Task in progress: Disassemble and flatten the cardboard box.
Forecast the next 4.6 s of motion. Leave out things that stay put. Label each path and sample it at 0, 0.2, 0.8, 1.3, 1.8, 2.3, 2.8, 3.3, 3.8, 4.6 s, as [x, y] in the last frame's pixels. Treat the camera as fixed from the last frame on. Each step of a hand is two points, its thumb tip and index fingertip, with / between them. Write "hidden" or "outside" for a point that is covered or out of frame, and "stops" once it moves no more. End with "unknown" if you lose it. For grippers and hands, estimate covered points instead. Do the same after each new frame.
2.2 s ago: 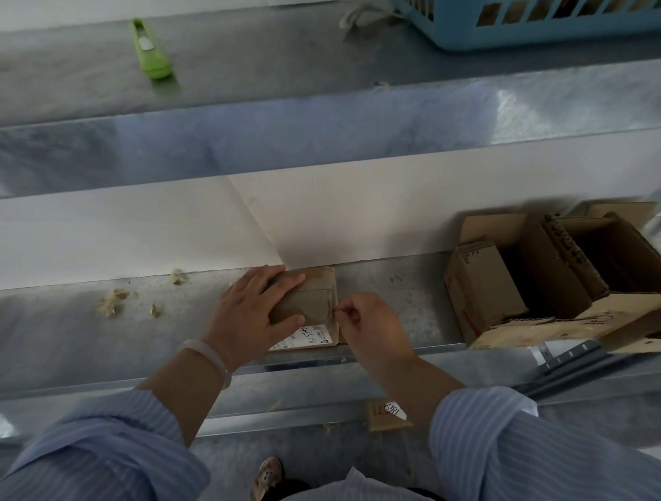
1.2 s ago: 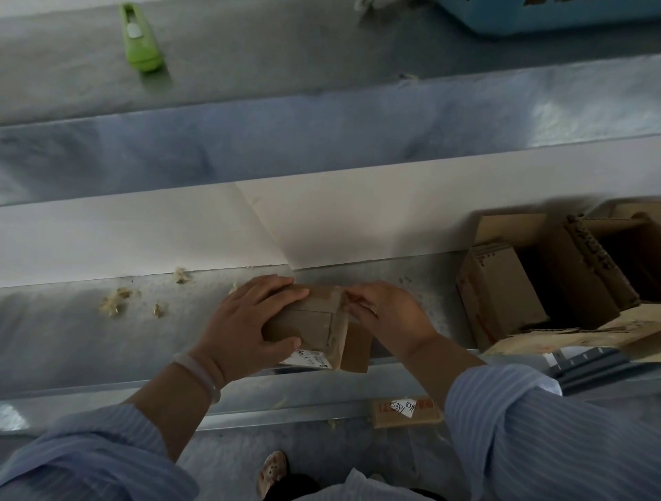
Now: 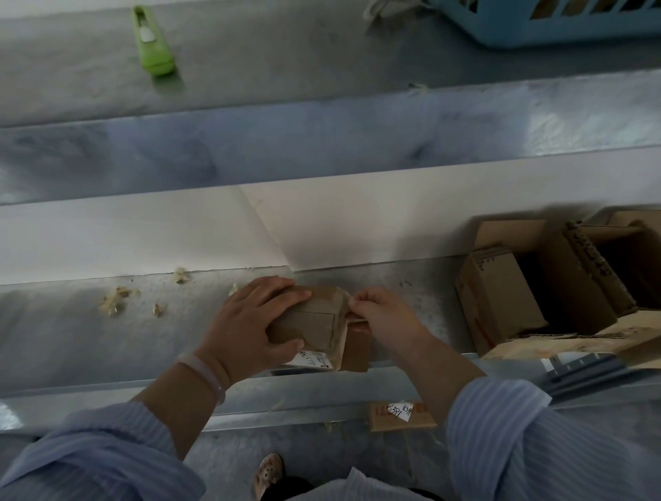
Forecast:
strip of clear packing tape: [344, 306] [344, 306] [348, 304] [345, 299] [343, 297] [343, 297] [344, 300] [342, 290] [350, 299] [338, 306]
right hand: [349, 303]/[345, 309] [350, 304]/[348, 306] [350, 310]/[357, 299] [351, 296]/[344, 295] [349, 285]/[349, 288] [350, 296]/[342, 293] [352, 301]/[350, 301] [345, 278]/[341, 281] [360, 301]/[351, 305] [340, 301]/[343, 305]

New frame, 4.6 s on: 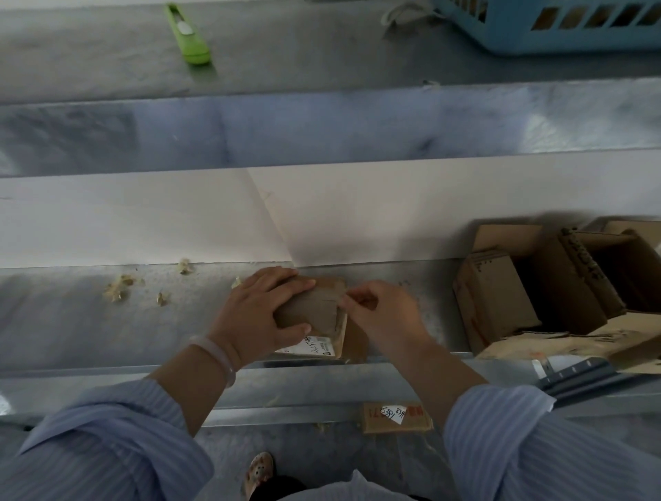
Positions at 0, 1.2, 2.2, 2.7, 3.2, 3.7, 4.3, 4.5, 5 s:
small cardboard box with white label: [308, 317] [309, 307] [307, 307] [308, 306] [304, 312] [287, 299] [263, 313] [265, 311] [260, 314]
strip of clear packing tape: [340, 300] [344, 323] [353, 277] hidden hidden hidden hidden hidden hidden
left hand: [307, 325]/[309, 280] [315, 311]/[310, 270] [298, 300]/[307, 267] [304, 304]/[298, 274] [291, 306]/[291, 278] [242, 292]/[254, 283] [282, 303]/[281, 262] [277, 300]/[279, 266] [269, 313]/[276, 261]
right hand: [341, 295]/[344, 299] [351, 321]/[348, 324] [360, 275]/[364, 265] [354, 296]/[342, 282] [335, 307]/[339, 294] [333, 304]/[325, 270] [309, 296]/[315, 271] [292, 314]/[297, 272] [291, 319]/[288, 268]

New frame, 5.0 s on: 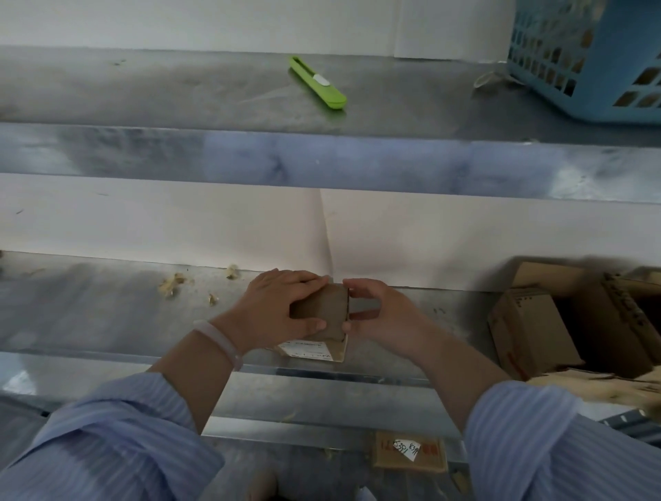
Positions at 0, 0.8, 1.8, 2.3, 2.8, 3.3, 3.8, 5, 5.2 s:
small cardboard box with white label: [313, 321] [307, 311] [308, 313] [309, 313] [307, 313] [300, 289] [280, 300] [260, 305] [258, 306]
left hand: [326, 320]/[329, 275] [318, 316]/[332, 272] [312, 320]/[331, 272] [313, 319]/[330, 273] [311, 321]/[332, 276] [264, 292]/[278, 250] [256, 298]/[258, 267] [229, 285]/[234, 268] [221, 293]/[236, 272]
right hand: [341, 329]/[341, 282] [328, 308]/[335, 296] [339, 318]/[345, 291] [346, 320]/[351, 299] [343, 309]/[343, 302] [345, 313]/[336, 321] [291, 317]/[312, 279] [258, 318]/[269, 302] [257, 319]/[267, 304]

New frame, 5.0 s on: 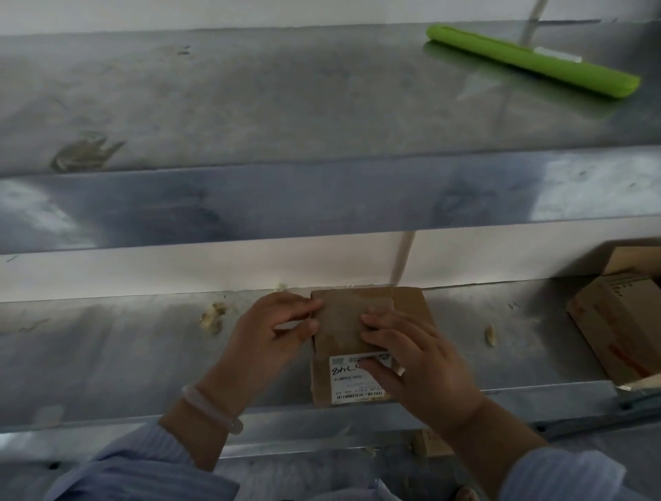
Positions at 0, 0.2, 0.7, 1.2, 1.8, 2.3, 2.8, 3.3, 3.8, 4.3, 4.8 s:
small cardboard box with white label: [362, 341] [359, 342] [360, 340] [357, 344] [361, 342] [363, 344] [365, 345] [365, 344] [362, 332] [353, 330] [347, 323]
strip of clear packing tape: [319, 322] [319, 322] [319, 322] [316, 331] [315, 329] [317, 328] [319, 325] [326, 320] [312, 298] [352, 286] [360, 298]
left hand: [321, 322]/[323, 300] [320, 335]/[323, 304] [317, 336]/[322, 302] [310, 332]/[316, 313] [308, 322]/[304, 329] [311, 326]/[315, 320] [308, 317]/[309, 324] [323, 314]/[318, 321] [289, 288]/[300, 294] [344, 274]/[346, 277] [350, 308]/[362, 303]
right hand: [360, 356]/[365, 333] [356, 356]/[362, 336] [344, 353]/[357, 315] [337, 357]/[343, 304] [341, 351]/[346, 304] [342, 351]/[346, 305] [342, 349]/[348, 304] [339, 351]/[346, 307] [352, 338]/[365, 288] [361, 353]/[383, 294] [359, 348]/[378, 293]

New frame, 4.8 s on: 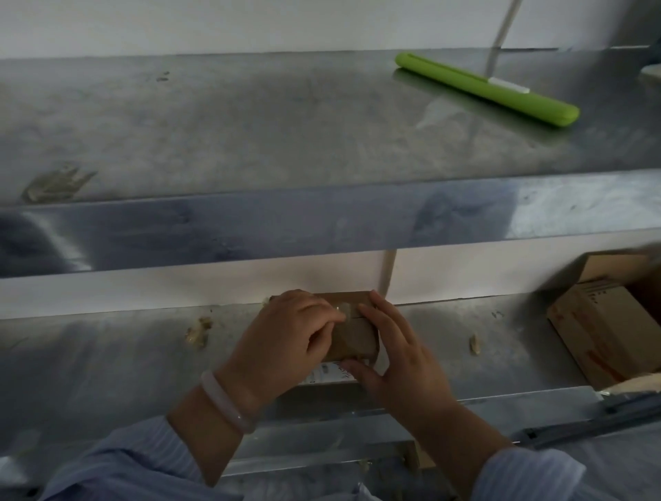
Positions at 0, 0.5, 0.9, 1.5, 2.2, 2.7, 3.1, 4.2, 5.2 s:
small cardboard box with white label: [330, 337] [328, 343] [324, 347] [328, 349] [341, 346] [341, 347] [339, 345] [334, 345] [330, 346]
strip of clear packing tape: [342, 311] [334, 326] [320, 316] [332, 332] [310, 319] [309, 320] [301, 319] [296, 317] [281, 336]
left hand: [332, 321]/[345, 316] [351, 331]/[341, 318] [310, 309]/[312, 308] [338, 338]/[346, 309] [300, 306]/[305, 304] [320, 329]/[320, 297] [307, 318]/[296, 321] [293, 310]/[287, 317] [282, 326]/[276, 323]
right hand: [342, 361]/[361, 305] [338, 370]/[357, 318] [343, 376]/[362, 321] [342, 376]/[355, 318] [360, 373]/[358, 320] [359, 373]/[359, 322] [360, 373]/[360, 323] [344, 368]/[344, 315] [343, 370]/[344, 319]

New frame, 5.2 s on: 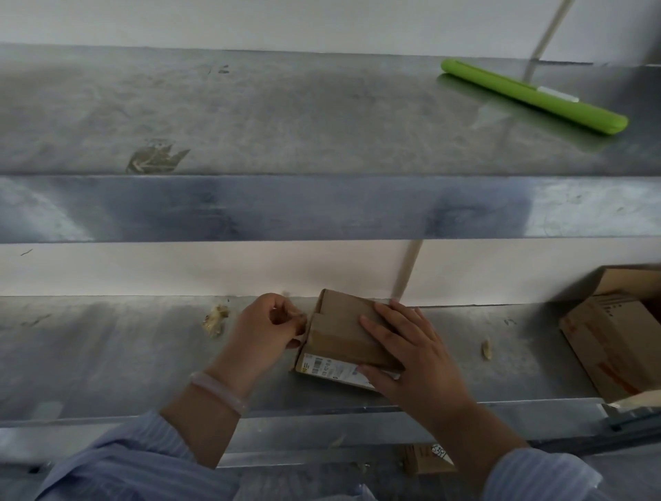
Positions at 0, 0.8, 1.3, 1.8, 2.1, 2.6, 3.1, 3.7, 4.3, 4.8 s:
small cardboard box with white label: [349, 339] [347, 344] [344, 341] [361, 332] [372, 327] [386, 329] [405, 353] [388, 388] [384, 378] [388, 381]
strip of clear packing tape: [301, 326] [287, 337] [272, 321] [258, 306] stops
left hand: [303, 317]/[297, 314] [290, 330]/[293, 325] [261, 310]/[261, 299] [341, 349]/[333, 332] [344, 348]/[346, 294] [372, 341]/[349, 296] [346, 366]/[366, 330] [381, 403]/[382, 376] [385, 396]/[358, 358] [380, 388]/[350, 335]
right hand: [361, 363]/[364, 314] [361, 367]/[364, 317] [358, 366]/[360, 316] [376, 350]/[385, 350] [388, 326]/[381, 343] [392, 339]/[410, 314] [459, 375]/[460, 319] [459, 387]/[460, 382] [394, 383]/[407, 349] [418, 366]/[439, 334]

